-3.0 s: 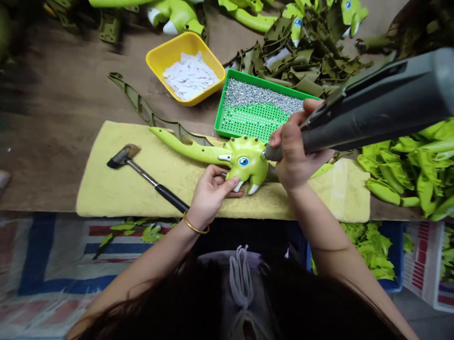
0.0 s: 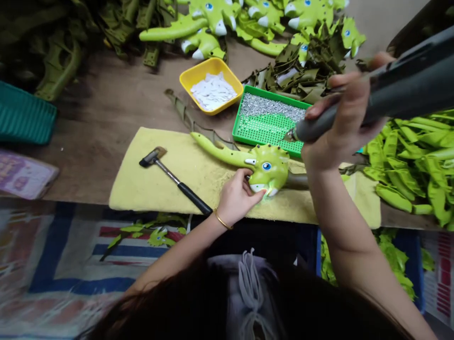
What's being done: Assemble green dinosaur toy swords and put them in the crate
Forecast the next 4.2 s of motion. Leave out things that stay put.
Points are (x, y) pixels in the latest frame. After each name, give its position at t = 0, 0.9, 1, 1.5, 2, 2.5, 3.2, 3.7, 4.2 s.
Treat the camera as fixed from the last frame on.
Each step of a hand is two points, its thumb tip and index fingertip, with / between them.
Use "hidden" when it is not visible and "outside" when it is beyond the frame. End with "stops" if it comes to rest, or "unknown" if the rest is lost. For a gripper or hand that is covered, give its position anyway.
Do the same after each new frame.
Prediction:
gray electric screwdriver: (383, 93) hidden (342, 86) (338, 80) (382, 70) hidden (317, 64) hidden hidden
green dinosaur toy sword: (267, 168) (264, 173) (267, 167) (267, 169) (271, 172) (249, 169) (270, 172) (243, 169) (231, 170)
left hand: (265, 192)/(253, 178) (260, 193)/(254, 176) (260, 194)/(252, 176) (263, 192)/(248, 175) (223, 151)/(218, 149) (228, 153)/(218, 151) (217, 150)/(213, 151) stops
right hand: (343, 91)/(358, 74) (267, 126)/(282, 91) (311, 87)/(338, 52) (306, 85)/(306, 95) (318, 84)/(334, 69) (229, 142)/(241, 124) (283, 82)/(289, 80) (192, 81)/(212, 44) (156, 110)/(180, 80)

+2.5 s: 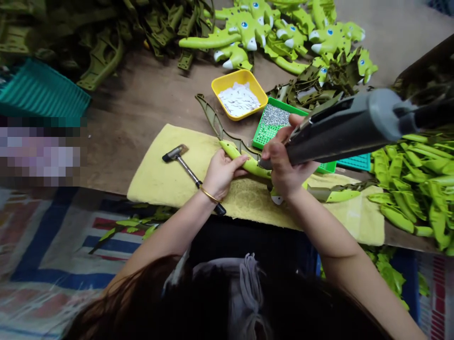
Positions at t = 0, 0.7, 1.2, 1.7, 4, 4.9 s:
gray electric screwdriver: (340, 129) (351, 89) (223, 98) (179, 97) hidden hidden
green dinosaur toy sword: (268, 174) (288, 179) (263, 173) (251, 172) (90, 249) (115, 187)
left hand: (251, 156)/(240, 154) (240, 152)/(235, 152) (242, 154)/(236, 154) (243, 154)/(234, 153) (76, 281)/(53, 266) (110, 222)/(123, 225)
right hand: (269, 146)/(280, 132) (310, 98)/(313, 97) (258, 92)/(275, 65) (211, 112)/(231, 88) (244, 90)/(242, 88) (239, 88)/(236, 91)

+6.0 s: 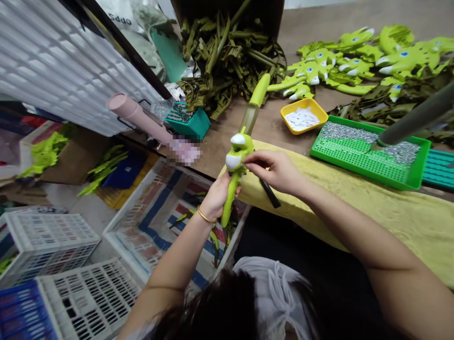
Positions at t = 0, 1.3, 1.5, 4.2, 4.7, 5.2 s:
green dinosaur toy sword: (239, 154) (209, 213) (207, 215) hidden hidden hidden
small black-handled hammer: (265, 187) (278, 165) (270, 159) (263, 177) (257, 172) (257, 172)
left hand: (234, 166)/(237, 179) (203, 225)/(197, 221) (204, 227)/(196, 222) (207, 206)/(206, 203) unknown
right hand: (247, 167)/(243, 166) (286, 177)/(283, 166) (280, 177)/(273, 162) (268, 205)/(271, 191) outside outside

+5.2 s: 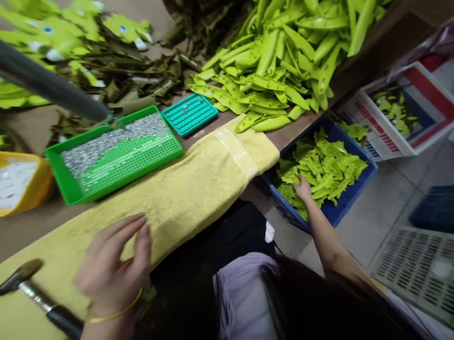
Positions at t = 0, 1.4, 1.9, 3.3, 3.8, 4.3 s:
hollow green dinosaur shell half: hidden (170, 174) (161, 178) (167, 200) (165, 199) (156, 199)
left hand: (155, 230)/(156, 218) (142, 185)/(144, 178) (144, 185)/(147, 177) (90, 228)/(81, 214) outside unknown
right hand: (294, 177)/(298, 174) (182, 102)/(184, 105) (163, 165)/(165, 165) (171, 200)/(177, 187) (168, 191)/(181, 181) (164, 194)/(171, 186)

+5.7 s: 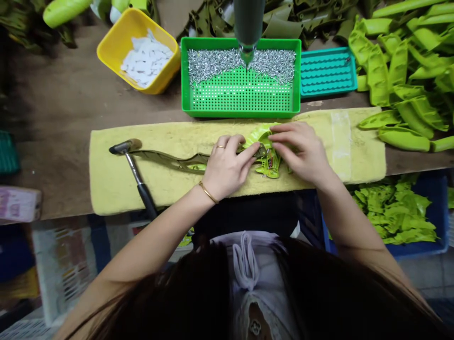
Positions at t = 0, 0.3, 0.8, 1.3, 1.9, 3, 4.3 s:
hollow green dinosaur shell half: (264, 153) (262, 154) (262, 151) (265, 152) (272, 150) stops
long olive-green plastic blade: (188, 161) (193, 146) (193, 142) (195, 154) (200, 153) (196, 153) (194, 153)
left hand: (254, 158)/(259, 144) (208, 154)/(197, 143) (181, 142)/(179, 156) (256, 155)/(256, 154) (260, 164)/(261, 160) (269, 167)/(262, 170) (269, 163)/(261, 169)
right hand: (274, 148)/(268, 144) (267, 151)/(263, 144) (268, 152)/(265, 146) (270, 165)/(266, 149) (268, 164)/(268, 162) (283, 168)/(280, 162) (274, 174)/(272, 174)

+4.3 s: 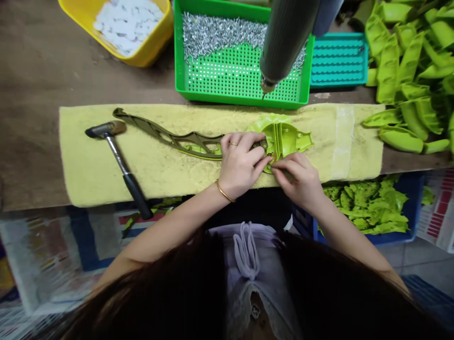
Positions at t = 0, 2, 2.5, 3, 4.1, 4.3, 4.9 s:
hollow green dinosaur shell half: (277, 141) (270, 141) (281, 178) hidden hidden hidden hidden
long olive-green plastic blade: (188, 141) (185, 126) (148, 117) (148, 117) (148, 117) (148, 117) (127, 105)
green dinosaur shell half with blue eye: hidden hidden (304, 145) (251, 139) (254, 141) (255, 140) (242, 140)
left hand: (271, 156)/(262, 162) (249, 160)/(253, 154) (219, 122)/(246, 124) (133, 127)/(181, 124) (191, 159)/(186, 153) (197, 150)/(193, 149) (163, 125)/(164, 126)

